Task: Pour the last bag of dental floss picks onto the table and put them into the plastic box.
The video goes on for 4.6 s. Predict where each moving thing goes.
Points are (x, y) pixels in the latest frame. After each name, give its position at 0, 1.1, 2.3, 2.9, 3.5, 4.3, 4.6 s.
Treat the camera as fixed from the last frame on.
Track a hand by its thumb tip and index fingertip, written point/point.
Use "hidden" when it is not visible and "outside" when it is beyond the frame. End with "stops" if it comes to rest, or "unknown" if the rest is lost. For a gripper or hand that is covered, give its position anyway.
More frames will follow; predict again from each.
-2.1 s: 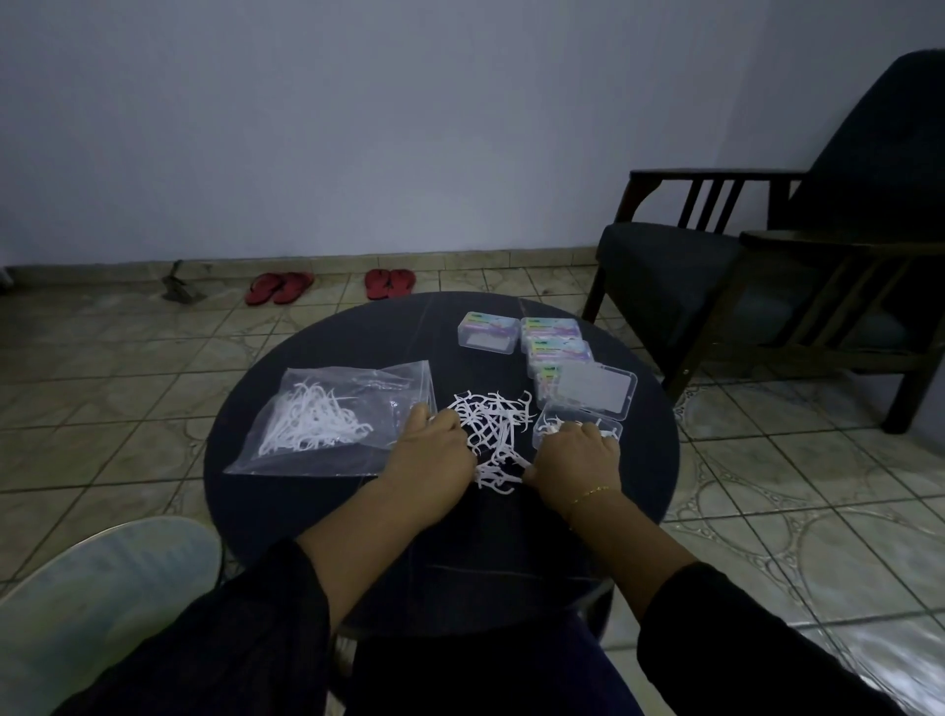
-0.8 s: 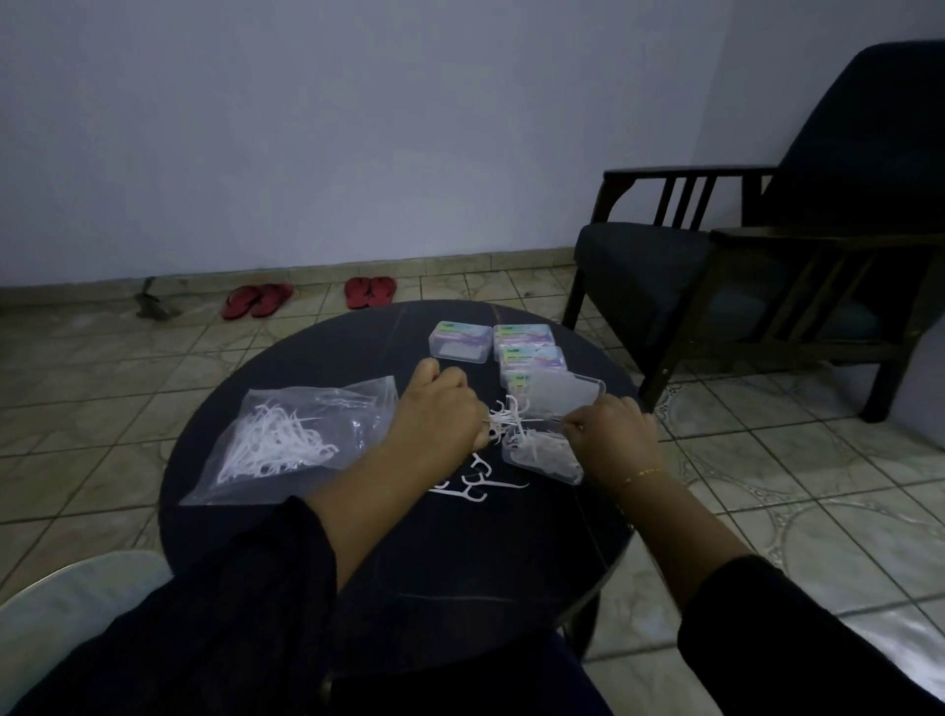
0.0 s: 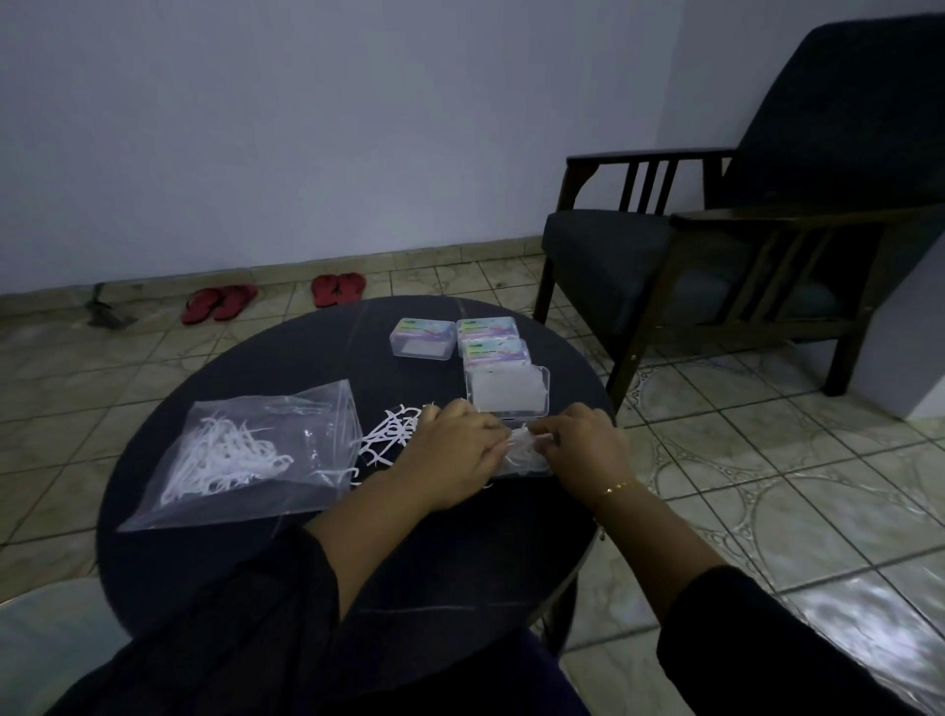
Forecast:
left hand: (508, 437)/(516, 423) (498, 438)/(505, 415) (491, 431)/(489, 416) (517, 443)/(502, 420) (505, 424)/(517, 414) (506, 410)/(513, 403) (504, 434)/(498, 422)
right hand: (538, 431)/(529, 415) (532, 433)/(524, 424) (502, 442)/(514, 425) (534, 431)/(529, 432) stops

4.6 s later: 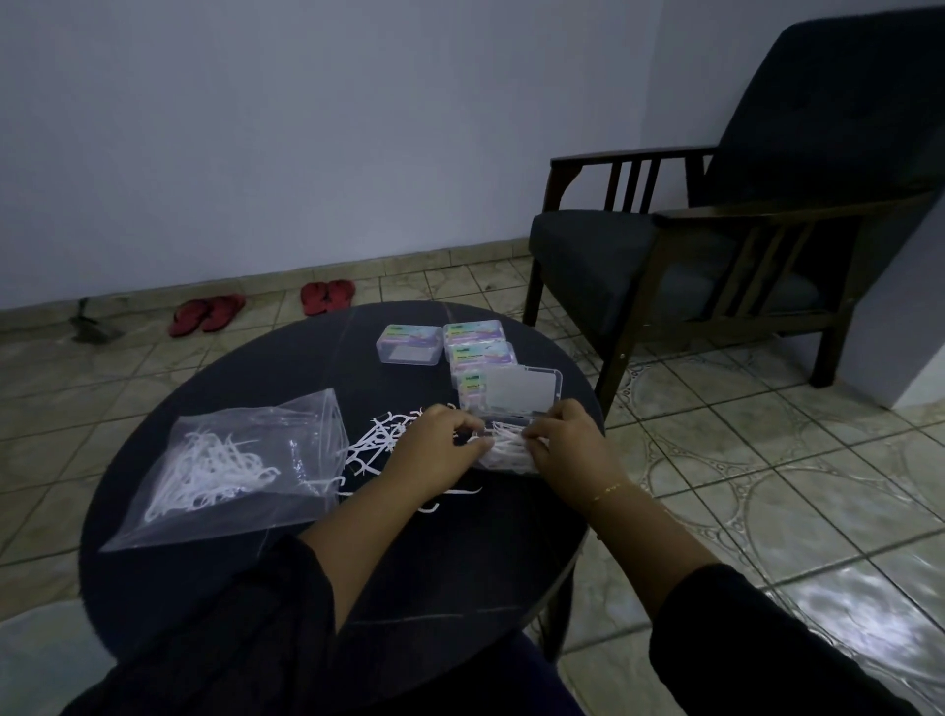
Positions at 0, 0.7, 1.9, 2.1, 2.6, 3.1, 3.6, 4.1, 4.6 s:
bunch of white floss picks: (378, 441) (378, 441) (381, 436) (386, 442) (397, 460) (402, 442) (474, 429) (395, 449) (395, 449)
left hand: (492, 438)/(486, 426) (370, 498)/(390, 468) (383, 445)/(377, 444) (393, 446)/(385, 450) (392, 459)/(385, 460) (402, 438)/(390, 441) (473, 408)/(475, 399) (508, 426)/(497, 392) (509, 442)/(504, 416)
right hand: (524, 431)/(523, 421) (434, 471)/(447, 459) (423, 463)/(432, 450) (430, 467)/(439, 455) (453, 473)/(461, 467) (483, 419)/(492, 416) (536, 412)/(536, 413) (557, 425)/(555, 412) (526, 434)/(525, 415)

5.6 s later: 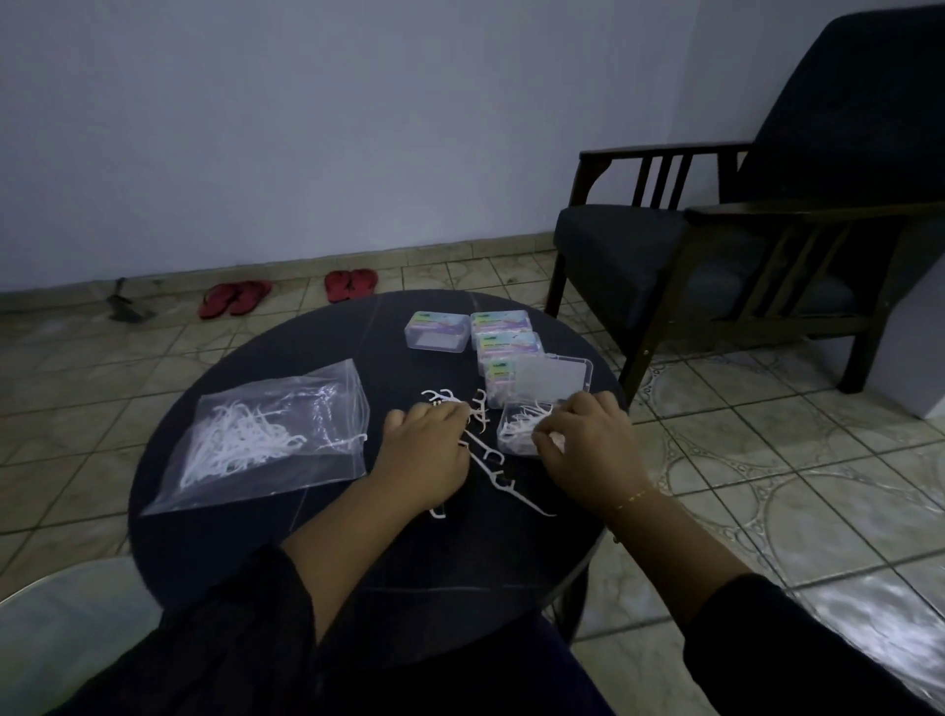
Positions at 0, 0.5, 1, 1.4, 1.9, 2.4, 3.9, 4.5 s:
left hand: (459, 438)/(469, 394) (416, 462)/(442, 444) (454, 510)/(438, 446) (431, 487)/(426, 482) (419, 487)/(410, 483) (437, 484)/(433, 481) (513, 435)/(505, 397) (459, 419)/(462, 399)
right hand: (532, 425)/(533, 420) (507, 469)/(510, 470) (459, 462)/(486, 440) (489, 458)/(488, 455) (484, 495)/(505, 463) (518, 449)/(543, 435) (551, 426)/(571, 396) (485, 444)/(496, 447)

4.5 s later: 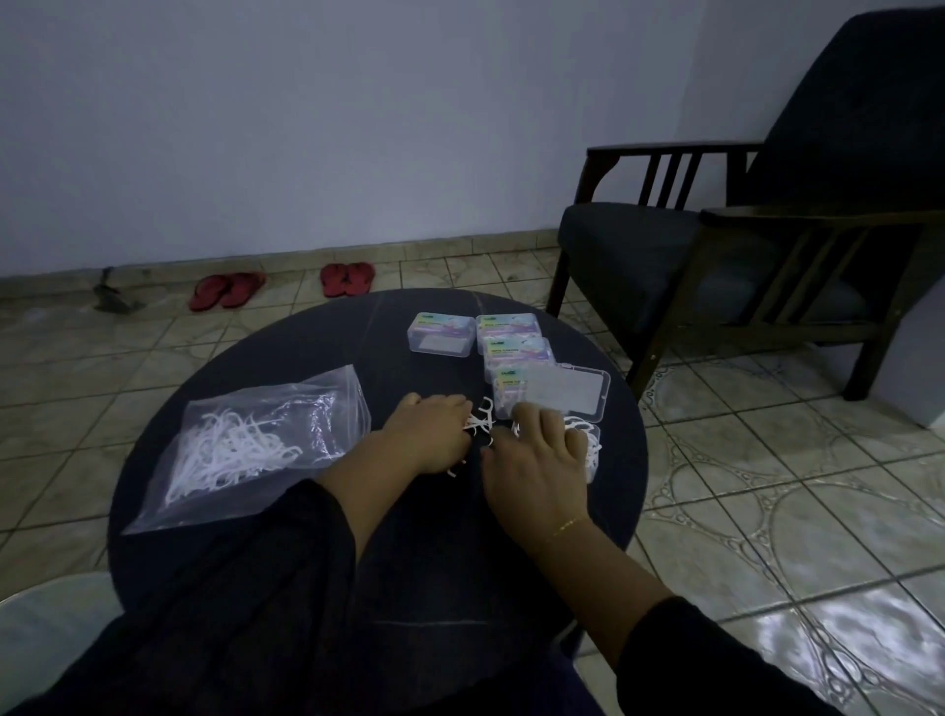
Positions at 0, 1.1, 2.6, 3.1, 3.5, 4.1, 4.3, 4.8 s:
bunch of white floss picks: (478, 421) (452, 488) (464, 506) (457, 504) (460, 505) (462, 485) (473, 460) (568, 416)
single white floss pick: hidden hidden hidden hidden hidden hidden (480, 487) (514, 494)
left hand: (465, 430)/(467, 408) (438, 475)/(445, 469) (445, 518)/(452, 487) (434, 492)/(435, 488) (433, 505)/(429, 498) (445, 488)/(450, 483) (460, 463)/(466, 459) (553, 411)/(557, 413)
right hand: (494, 459)/(505, 463) (471, 475)/(481, 458) (459, 517)/(466, 475) (508, 465)/(514, 459) (562, 412)/(564, 407) (571, 426)/(576, 406) (569, 429)/(574, 410) (594, 429)/(595, 412)

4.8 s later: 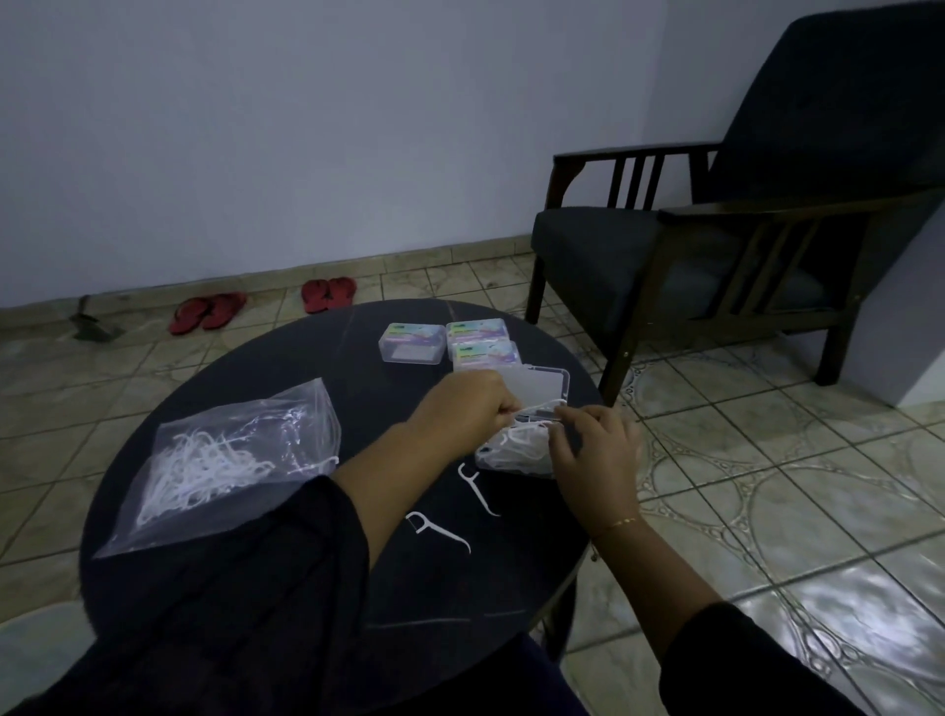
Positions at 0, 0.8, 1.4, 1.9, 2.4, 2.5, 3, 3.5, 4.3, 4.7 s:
clear plastic box with hinged lid: (523, 428) (523, 428) (523, 428) (523, 428) (523, 428) (521, 429) (488, 432) (487, 431) (482, 440) (480, 452)
single white floss pick: (439, 530) (439, 530) (441, 531) (460, 469) hidden hidden hidden hidden hidden hidden
single white floss pick: (477, 489) (477, 489) (462, 505) hidden hidden hidden hidden hidden hidden hidden
left hand: (516, 411)/(521, 413) (476, 440)/(491, 412) (417, 529)/(420, 522) (447, 480)/(438, 476) (494, 410)/(496, 399) (477, 408)/(483, 395) (480, 456)/(430, 416) (513, 453)/(432, 403) (502, 456)/(437, 406) (493, 460)/(437, 409)
right hand: (557, 427)/(558, 410) (523, 450)/(526, 449) (492, 486)/(494, 485) (528, 442)/(536, 438) (567, 425)/(568, 402) (563, 431)/(568, 409) (536, 442)/(549, 409) (541, 443)/(539, 416) (537, 446)/(530, 412) (516, 412)/(516, 384)

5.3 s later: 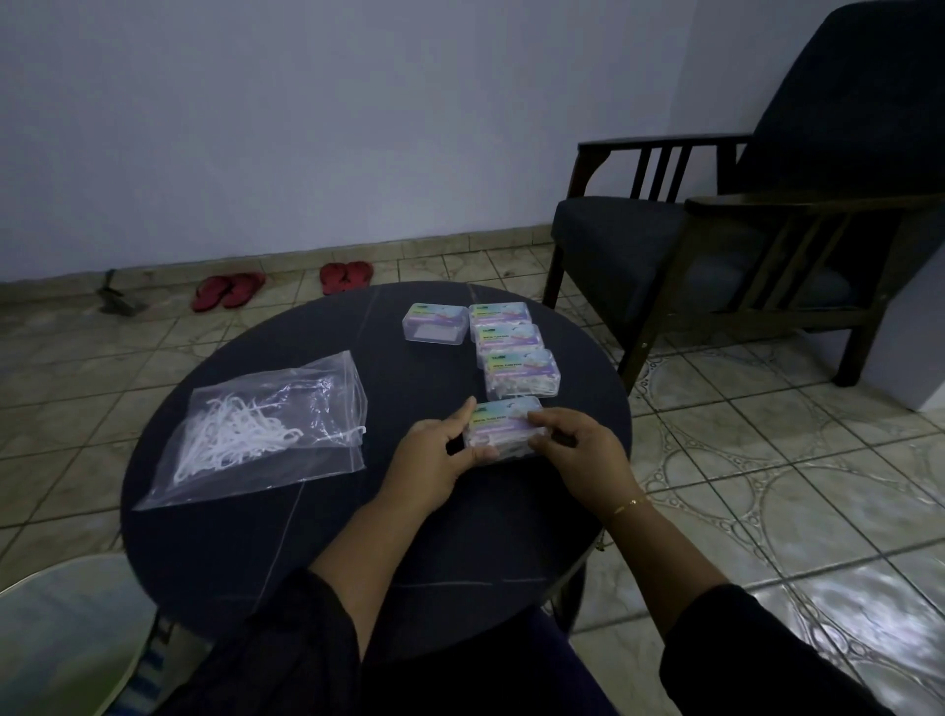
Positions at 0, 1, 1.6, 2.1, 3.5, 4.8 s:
clear plastic box with hinged lid: (503, 427) (495, 423) (490, 426) (512, 417) (546, 407) (546, 407)
clear zip bag of floss picks: (258, 428) (258, 428) (258, 428) (258, 428) (282, 413) (354, 370)
left hand: (493, 448)/(471, 391) (477, 439)/(465, 402) (466, 442)/(455, 414) (486, 429)/(481, 406) (300, 476)/(267, 347) (309, 381)/(317, 298)
right hand: (531, 436)/(527, 411) (521, 439)/(517, 408) (521, 438)/(516, 412) (548, 425)/(543, 408) (331, 385)/(342, 406) (411, 377)/(402, 371)

